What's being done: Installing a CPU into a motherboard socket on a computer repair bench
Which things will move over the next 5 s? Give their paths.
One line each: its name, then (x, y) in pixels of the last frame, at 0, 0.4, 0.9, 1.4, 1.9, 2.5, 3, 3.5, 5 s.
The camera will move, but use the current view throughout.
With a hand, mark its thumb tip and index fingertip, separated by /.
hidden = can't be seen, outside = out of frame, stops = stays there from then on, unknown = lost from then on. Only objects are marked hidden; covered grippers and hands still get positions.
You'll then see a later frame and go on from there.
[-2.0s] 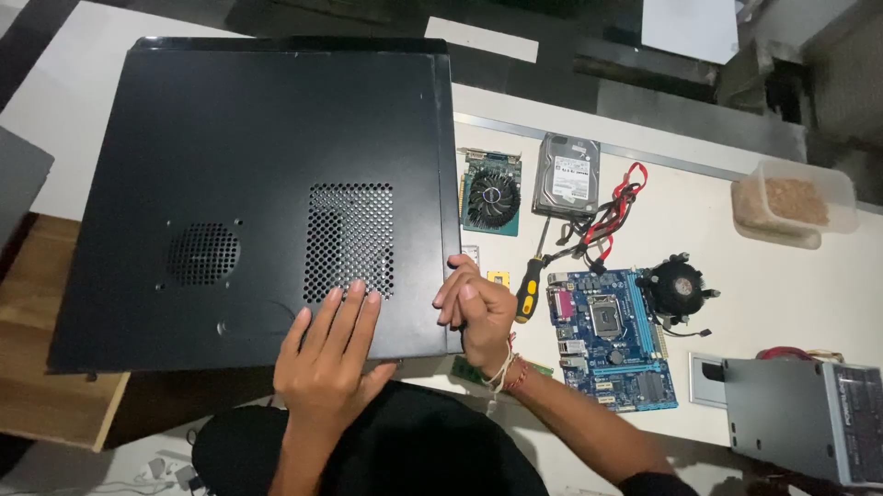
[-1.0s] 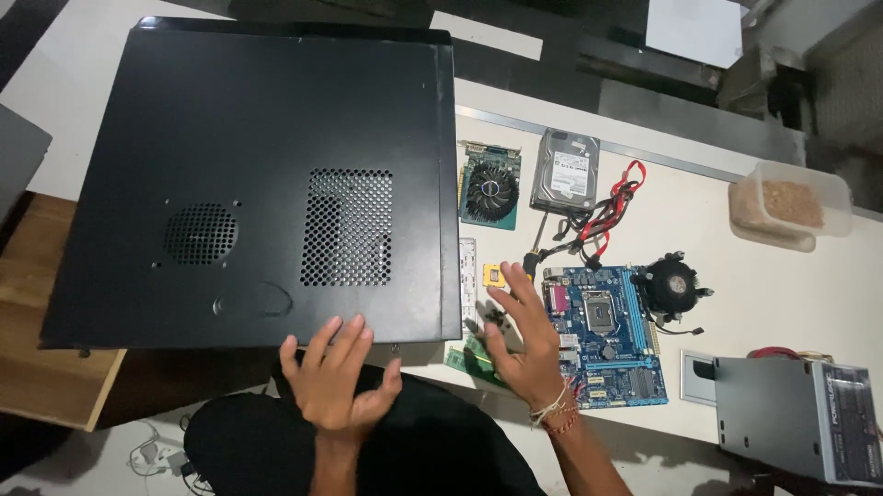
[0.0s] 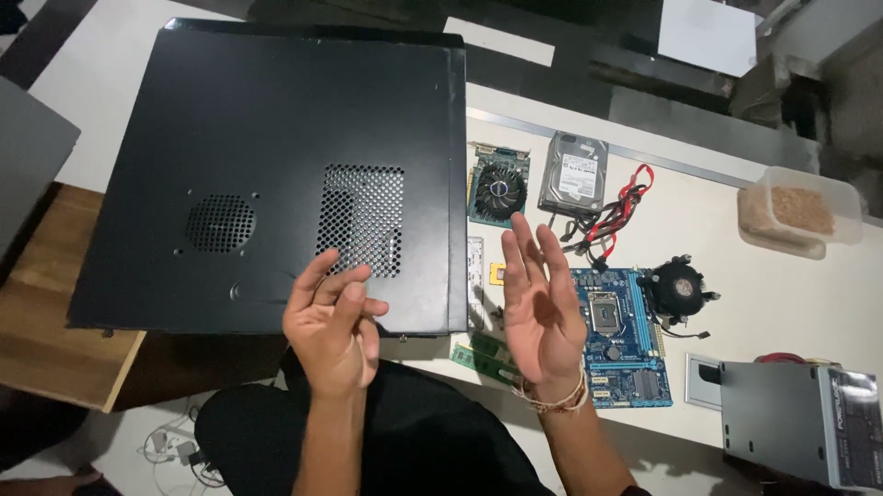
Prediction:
left hand: (355, 287)/(333, 259) (345, 285)/(378, 303) (459, 302)/(422, 224) (454, 307)/(418, 221) (451, 323)/(413, 222) (403, 337)/(391, 243) (402, 324)/(397, 264) (406, 331)/(400, 275) (415, 323)/(404, 267)
right hand: (561, 275)/(545, 228) (476, 308)/(487, 293) (440, 302)/(490, 227) (444, 298)/(493, 230) (441, 316)/(479, 236) (495, 300)/(504, 290) (550, 293)/(549, 291) (620, 317)/(662, 316) (645, 318)/(661, 311)

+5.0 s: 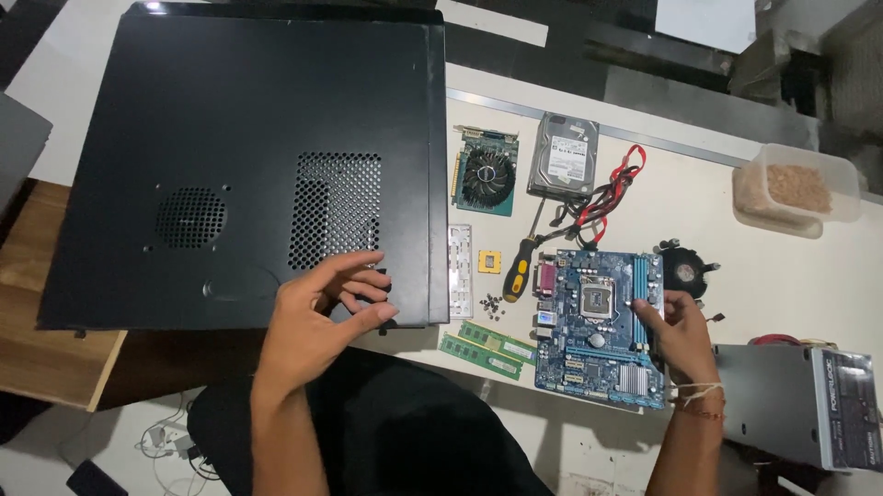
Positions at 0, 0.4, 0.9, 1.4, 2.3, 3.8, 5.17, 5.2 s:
blue motherboard: (599, 328) (601, 325) (620, 309) (555, 286) (345, 269) (338, 263) stops
left hand: (393, 314)/(381, 256) (391, 314)/(380, 255) (386, 301)/(379, 255) (355, 313)/(373, 225) (296, 236)/(317, 199) (292, 238)/(312, 201) (319, 250)/(309, 185) (318, 252)/(309, 187)
right hand: (637, 301)/(654, 294) (644, 297)/(654, 288) (680, 282)/(697, 272) (636, 251)/(658, 228) (462, 187)/(503, 127) (468, 195)/(497, 143) (451, 281)/(454, 233) (452, 281)/(455, 234)

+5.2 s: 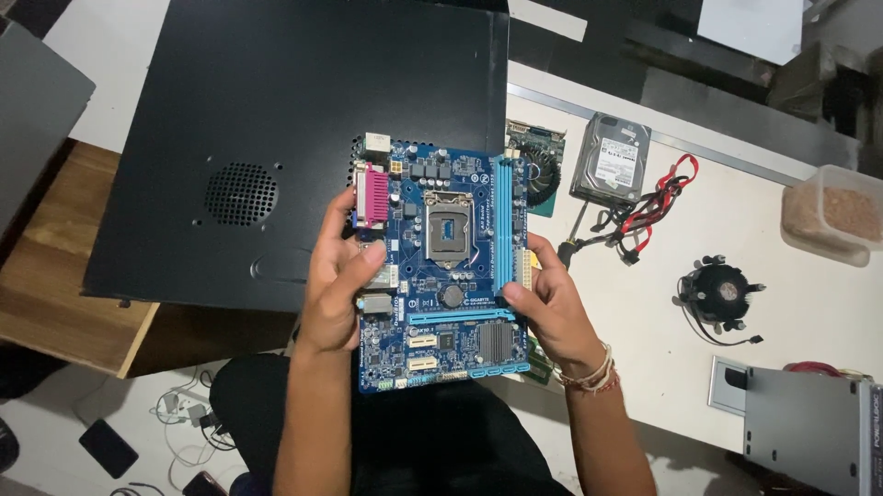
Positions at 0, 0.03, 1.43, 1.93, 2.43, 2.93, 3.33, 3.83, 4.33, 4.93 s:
blue motherboard: (443, 265) (443, 264) (447, 261) (447, 265) (446, 265) (446, 267) (447, 264) (441, 277) (458, 285) (470, 273)
left hand: (390, 246)/(374, 175) (390, 248)/(375, 176) (382, 256)/(375, 187) (365, 233)/(371, 183) (355, 218)/(373, 181) (351, 215)/(374, 184) (354, 215)/(372, 179) (364, 237)/(359, 181) (416, 240)/(375, 180) (413, 271)/(384, 189)
right hand: (506, 285)/(507, 234) (506, 285)/(507, 235) (506, 290)/(522, 237) (505, 304)/(527, 242) (500, 304)/(523, 239) (506, 306)/(527, 246) (510, 291)/(523, 235) (518, 266)/(500, 228) (534, 272)/(502, 233) (538, 290)/(539, 229)

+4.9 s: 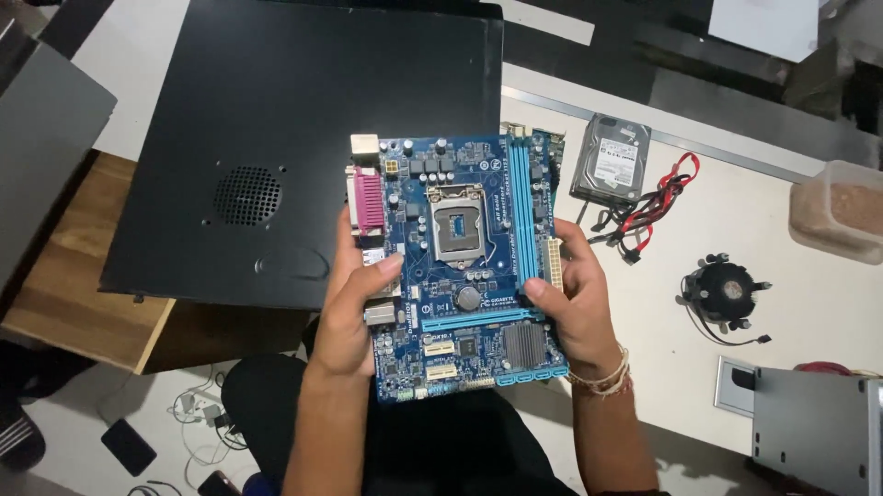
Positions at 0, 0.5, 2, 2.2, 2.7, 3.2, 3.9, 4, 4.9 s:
blue motherboard: (459, 266) (461, 261) (448, 279) stops
left hand: (400, 262)/(376, 187) (397, 278)/(367, 202) (391, 294)/(368, 210) (396, 295)/(366, 213) (410, 292)/(374, 204) (402, 283)/(370, 201) (402, 256)/(380, 196) (409, 261)/(372, 200) (413, 276)/(377, 204)
right hand: (526, 282)/(530, 225) (528, 284)/(536, 223) (511, 257)/(516, 211) (502, 260)/(512, 218) (489, 260)/(503, 219) (479, 259)/(495, 214) (485, 246)/(497, 210) (484, 246)/(498, 210) (478, 249)/(504, 218)

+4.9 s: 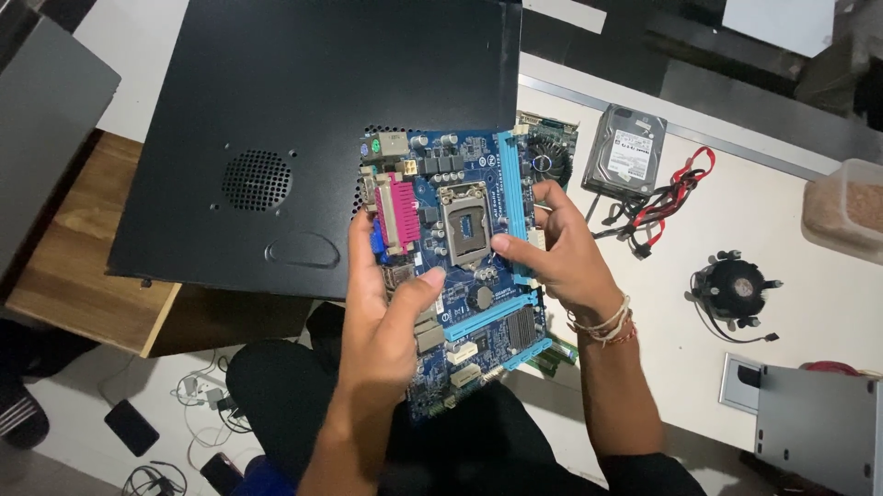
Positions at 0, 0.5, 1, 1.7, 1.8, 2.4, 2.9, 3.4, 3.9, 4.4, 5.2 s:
blue motherboard: (464, 270) (466, 274) (464, 272) (466, 271) (466, 271) (473, 271) (473, 272) (477, 265) stops
left hand: (434, 266)/(395, 192) (436, 294)/(393, 209) (435, 292)/(395, 205) (434, 288)/(398, 207) (435, 284)/(397, 201) (409, 269)/(386, 199) (401, 266)/(390, 201) (403, 259)/(386, 197) (401, 247)/(392, 187) stops
right hand: (494, 240)/(521, 209) (492, 243)/(511, 205) (499, 240)/(519, 204) (495, 244)/(526, 186) (491, 245)/(543, 157) (507, 259)/(501, 248) (514, 250)/(511, 236) (517, 186)/(517, 185) (508, 152)/(509, 150) (513, 147)/(514, 144) (507, 135)/(504, 124)

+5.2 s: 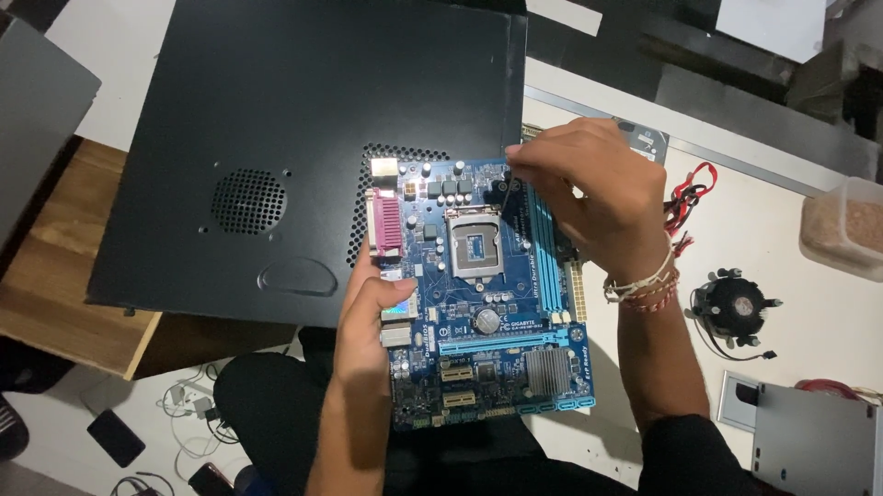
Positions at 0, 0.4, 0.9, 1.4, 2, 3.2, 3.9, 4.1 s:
left hand: (401, 283)/(380, 225) (399, 283)/(386, 219) (399, 280)/(376, 225) (400, 282)/(388, 216) (406, 283)/(391, 218) (408, 278)/(410, 213) (411, 283)/(390, 213) (408, 273)/(390, 204)
right hand: (516, 167)/(514, 156) (515, 172)/(513, 150) (492, 235)/(511, 143) (494, 314)/(506, 142) (497, 281)/(508, 141) (496, 217)/(508, 186) (494, 185)/(503, 156) (495, 178)/(503, 148)

